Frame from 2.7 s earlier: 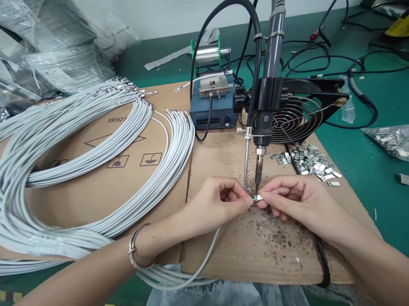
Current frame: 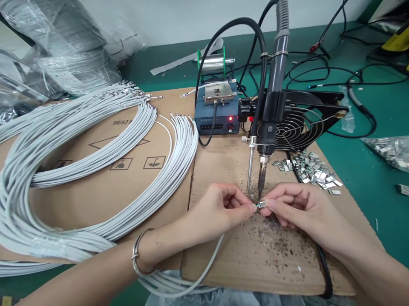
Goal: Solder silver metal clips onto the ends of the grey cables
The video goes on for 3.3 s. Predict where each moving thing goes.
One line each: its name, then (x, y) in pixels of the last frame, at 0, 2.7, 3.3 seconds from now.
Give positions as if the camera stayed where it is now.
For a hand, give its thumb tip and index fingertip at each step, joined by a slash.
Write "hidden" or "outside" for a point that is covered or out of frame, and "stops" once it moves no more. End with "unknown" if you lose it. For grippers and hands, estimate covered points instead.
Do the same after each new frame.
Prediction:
grey cable: (216, 252) outside hidden
silver metal clip: (263, 204) outside hidden
left hand: (260, 207)/(251, 213) outside unknown

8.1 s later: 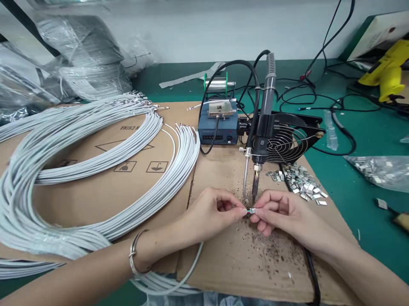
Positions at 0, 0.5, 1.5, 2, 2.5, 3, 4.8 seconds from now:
grey cable: (197, 258) (198, 259) (197, 259) (199, 258) (200, 263) (226, 289) hidden
silver metal clip: (252, 211) (255, 208) (255, 208) (254, 209) (255, 212) (268, 246) hidden
left hand: (246, 210)/(247, 216) (249, 212)/(248, 215) (250, 211)/(249, 215) (250, 212)/(249, 216) (253, 221)/(249, 226) (267, 271)/(255, 269) (127, 205)/(130, 213)
right hand: (252, 211)/(257, 214) (255, 207)/(255, 210) (257, 207)/(257, 210) (254, 207)/(256, 210) (257, 210)/(260, 215) (266, 242)/(269, 244) unknown

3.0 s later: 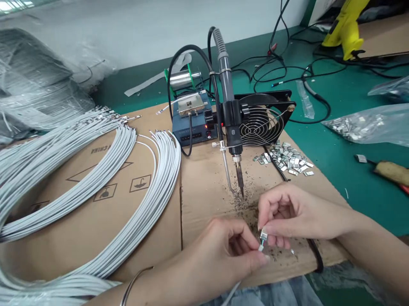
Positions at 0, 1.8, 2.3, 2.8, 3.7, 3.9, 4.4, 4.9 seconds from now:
grey cable: hidden hidden (94, 197) outside outside outside (261, 293) outside
left hand: (268, 261)/(258, 260) (111, 237)/(119, 243) (63, 217)/(96, 225) unknown

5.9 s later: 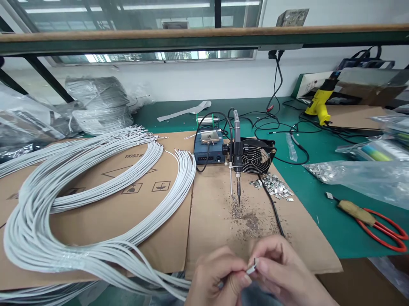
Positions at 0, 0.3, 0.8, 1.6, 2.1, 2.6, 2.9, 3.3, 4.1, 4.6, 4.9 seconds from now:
grey cable: (251, 269) (247, 255) (245, 252) (256, 263) (253, 262) (238, 263) (239, 264) (243, 266) (245, 263) (245, 257) (244, 254)
left hand: (251, 272)/(257, 285) (245, 259)/(249, 270) (245, 254)/(247, 270) (252, 276)/(256, 259) (249, 263)/(247, 280) (240, 258)/(244, 278) (238, 259)/(243, 278) (242, 260)/(248, 277) (253, 267)/(243, 274) (255, 258)/(242, 271) (246, 251)/(236, 263)
right hand: (258, 258)/(255, 264) (251, 254)/(248, 254) (248, 244)/(256, 262) (264, 255)/(273, 276) (264, 255)/(265, 271) (245, 257)/(237, 260) (244, 257)/(244, 260) (252, 259)/(257, 268) (252, 257)/(251, 259) (248, 250)/(258, 270) (258, 250)/(265, 267)

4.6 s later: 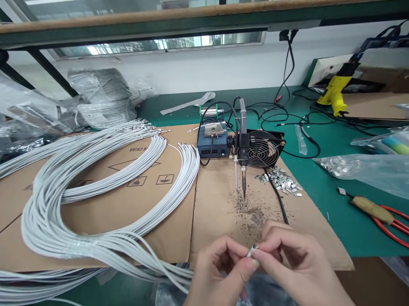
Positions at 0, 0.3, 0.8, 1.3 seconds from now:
grey cable: (251, 253) (249, 251) (244, 245) (247, 245)
left hand: (261, 256)/(246, 267) (252, 248)/(241, 259) (249, 248)/(241, 258) (255, 247)/(244, 257)
right hand: (254, 247)/(264, 268) (264, 247)/(272, 265) (250, 240)/(251, 248) (249, 240)/(256, 253)

